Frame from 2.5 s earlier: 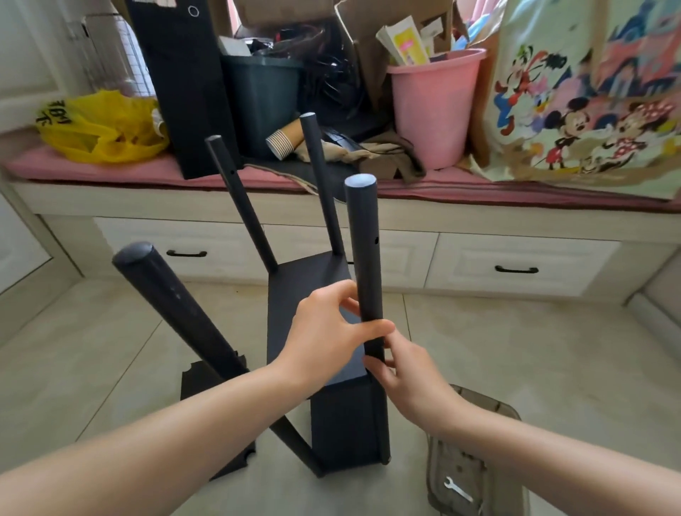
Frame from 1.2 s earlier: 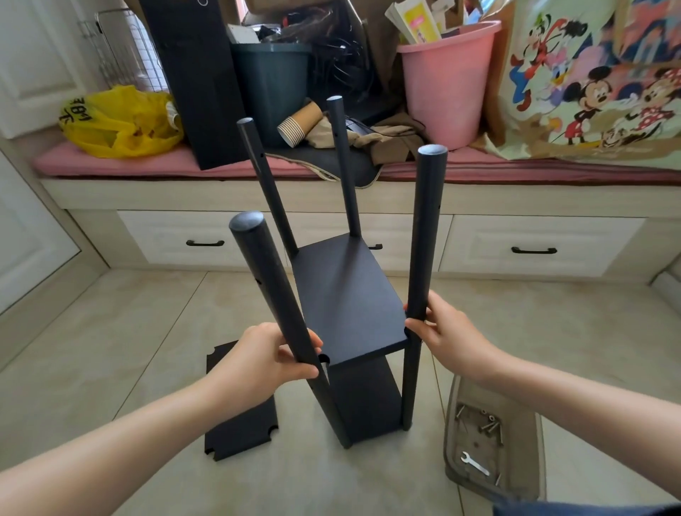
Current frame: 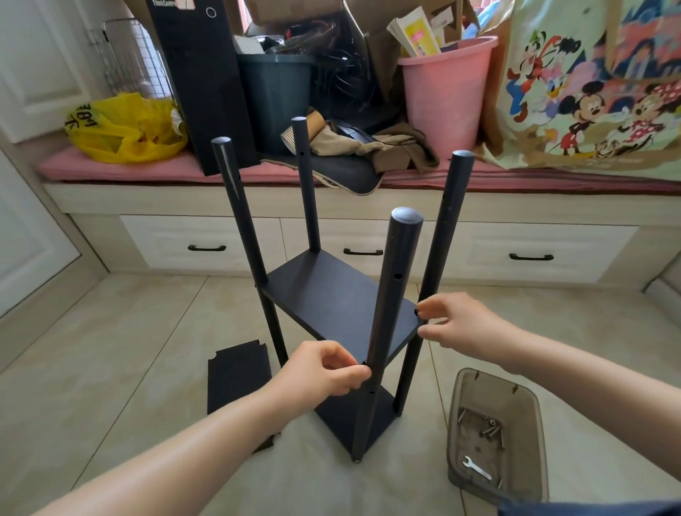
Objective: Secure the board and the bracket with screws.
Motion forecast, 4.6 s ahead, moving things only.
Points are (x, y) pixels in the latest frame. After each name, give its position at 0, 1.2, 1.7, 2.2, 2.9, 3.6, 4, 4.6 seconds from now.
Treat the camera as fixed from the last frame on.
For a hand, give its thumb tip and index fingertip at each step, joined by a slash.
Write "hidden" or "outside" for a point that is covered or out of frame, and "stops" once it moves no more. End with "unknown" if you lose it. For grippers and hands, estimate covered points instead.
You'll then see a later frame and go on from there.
black four-legged shelf rack: (338, 303) (361, 303) (357, 304) (358, 305) (359, 304) (365, 305) (371, 307) (376, 307)
left hand: (371, 369)/(360, 371) (406, 344)/(399, 343) (403, 346)/(400, 346) (402, 352)/(398, 347) (420, 378)/(393, 352) (428, 382)/(400, 350) stops
right hand: (417, 326)/(413, 302) (439, 320)/(437, 309) (426, 312)/(429, 300) (417, 309)/(421, 298) (432, 313)/(431, 306) (486, 451)/(488, 450) (470, 442)/(469, 434) (469, 440)/(459, 429)

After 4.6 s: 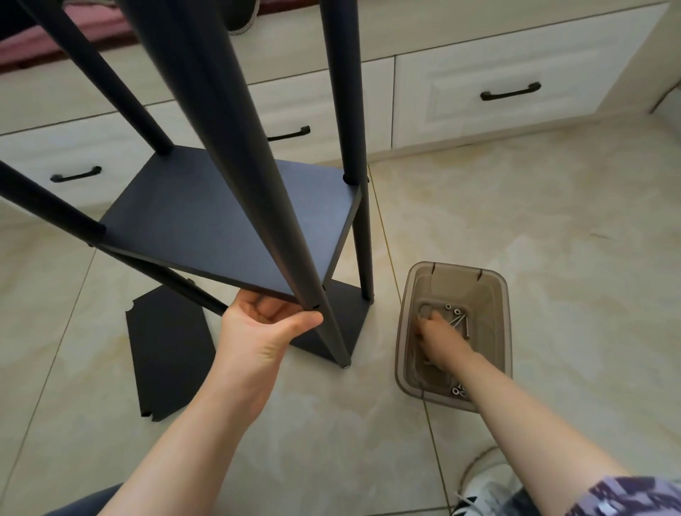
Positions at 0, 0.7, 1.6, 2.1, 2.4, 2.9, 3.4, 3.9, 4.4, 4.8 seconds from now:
black four-legged shelf rack: (229, 223) (220, 217) (213, 221) (214, 222) (210, 223) (199, 217) (200, 218) (193, 219) (197, 217) (205, 215)
silver screw: hidden hidden (325, 318) (338, 314) (334, 317) (327, 312) (329, 312) (314, 317) (313, 310) (320, 302)
left hand: (317, 325)/(296, 279) (324, 307)/(297, 265) (332, 304)/(301, 272) (334, 302)/(301, 272) (332, 304)/(299, 270) (296, 282)/(306, 267) (277, 269)/(301, 266) (278, 269)/(305, 273) (293, 264)/(313, 272) (294, 265)/(321, 269)
right hand: (429, 338)/(419, 326) (435, 330)/(429, 330) (346, 342)/(348, 340) (363, 335)/(365, 334) (357, 339)/(358, 334) (332, 321)/(335, 323) (332, 322)/(334, 318) (317, 313)/(291, 280) (319, 305)/(289, 272) (321, 297)/(310, 273)

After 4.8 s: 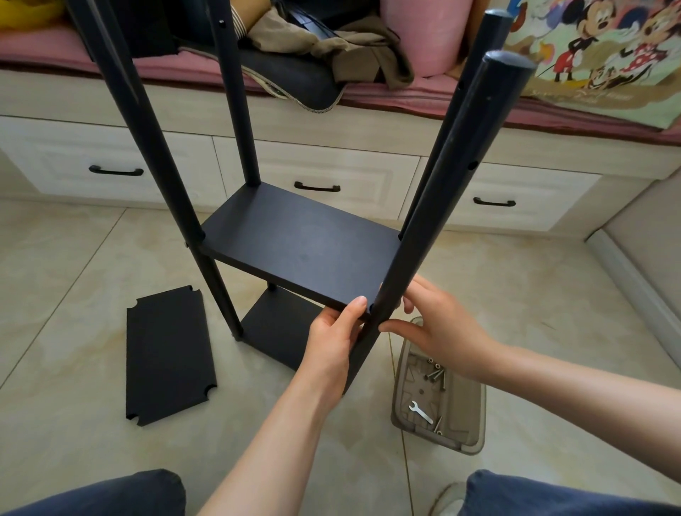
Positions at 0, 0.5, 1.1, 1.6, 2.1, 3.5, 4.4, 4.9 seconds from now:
black four-legged shelf rack: (301, 245) (300, 247) (301, 243) (304, 238) (310, 238) (336, 251) (346, 256) (349, 255)
left hand: (360, 296)/(372, 304) (363, 298)/(371, 301) (365, 328)/(360, 302) (391, 326)/(380, 296) (385, 323)/(378, 276) (379, 322)/(370, 283) (380, 319)/(370, 279) (383, 316)/(372, 275)
right hand: (380, 324)/(378, 305) (375, 329)/(376, 274) (378, 323)/(375, 281) (381, 282)/(374, 291) (378, 282)/(370, 296) (423, 405)/(421, 405) (428, 412)/(419, 404) (423, 385)/(421, 382)

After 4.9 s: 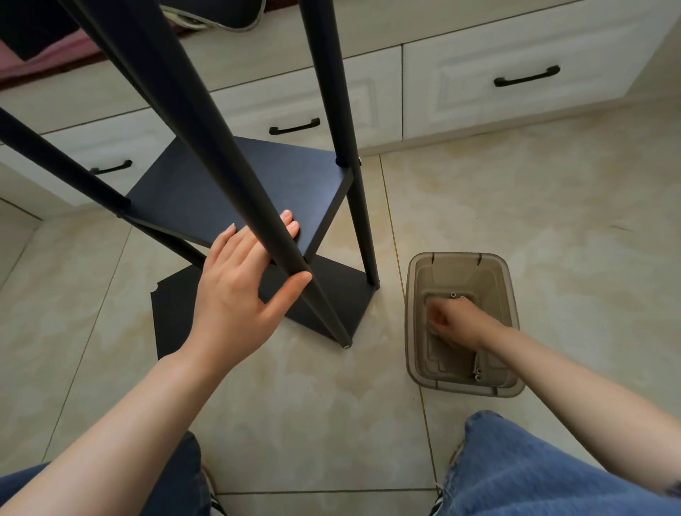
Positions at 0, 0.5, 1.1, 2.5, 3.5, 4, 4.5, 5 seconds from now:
black four-legged shelf rack: (240, 199) (230, 195) (223, 184) (49, 250) (85, 308) (72, 303) (74, 295) (81, 292)
small metal nut: hidden (434, 304) (346, 256) hidden hidden hidden (126, 289) (111, 295)
left hand: (303, 265)/(290, 217) (307, 270)/(304, 231) (303, 251)/(293, 198) (24, 254)/(52, 239) (77, 333)/(88, 316) (54, 330)/(56, 365) (72, 334)/(99, 277) (81, 334)/(99, 287)
right hand: (435, 326)/(432, 323) (433, 305)/(435, 313) (344, 241)/(339, 261) (156, 219)/(157, 239) (110, 288)/(115, 298) (110, 300)/(116, 300) (123, 287)/(129, 292) (105, 303)/(117, 306)

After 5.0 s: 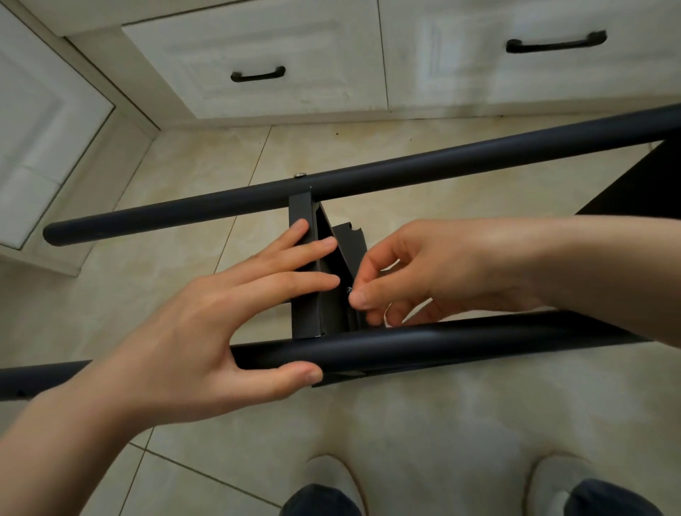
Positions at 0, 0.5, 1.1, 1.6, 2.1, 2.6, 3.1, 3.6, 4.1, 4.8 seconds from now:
left hand: (322, 368)/(339, 277) (322, 368)/(338, 280) (323, 373)/(341, 282) (329, 395)/(345, 293) (331, 404)/(346, 308) (331, 403)/(348, 306) (334, 401)/(348, 306) (328, 406)/(345, 306) (329, 407)/(346, 305) (329, 401)/(344, 304)
right hand: (346, 308)/(356, 313) (320, 314)/(320, 319) (316, 330)/(312, 333) (317, 346)/(315, 348) (321, 346)/(325, 352) (320, 348)/(327, 355) (321, 350)/(333, 353) stops

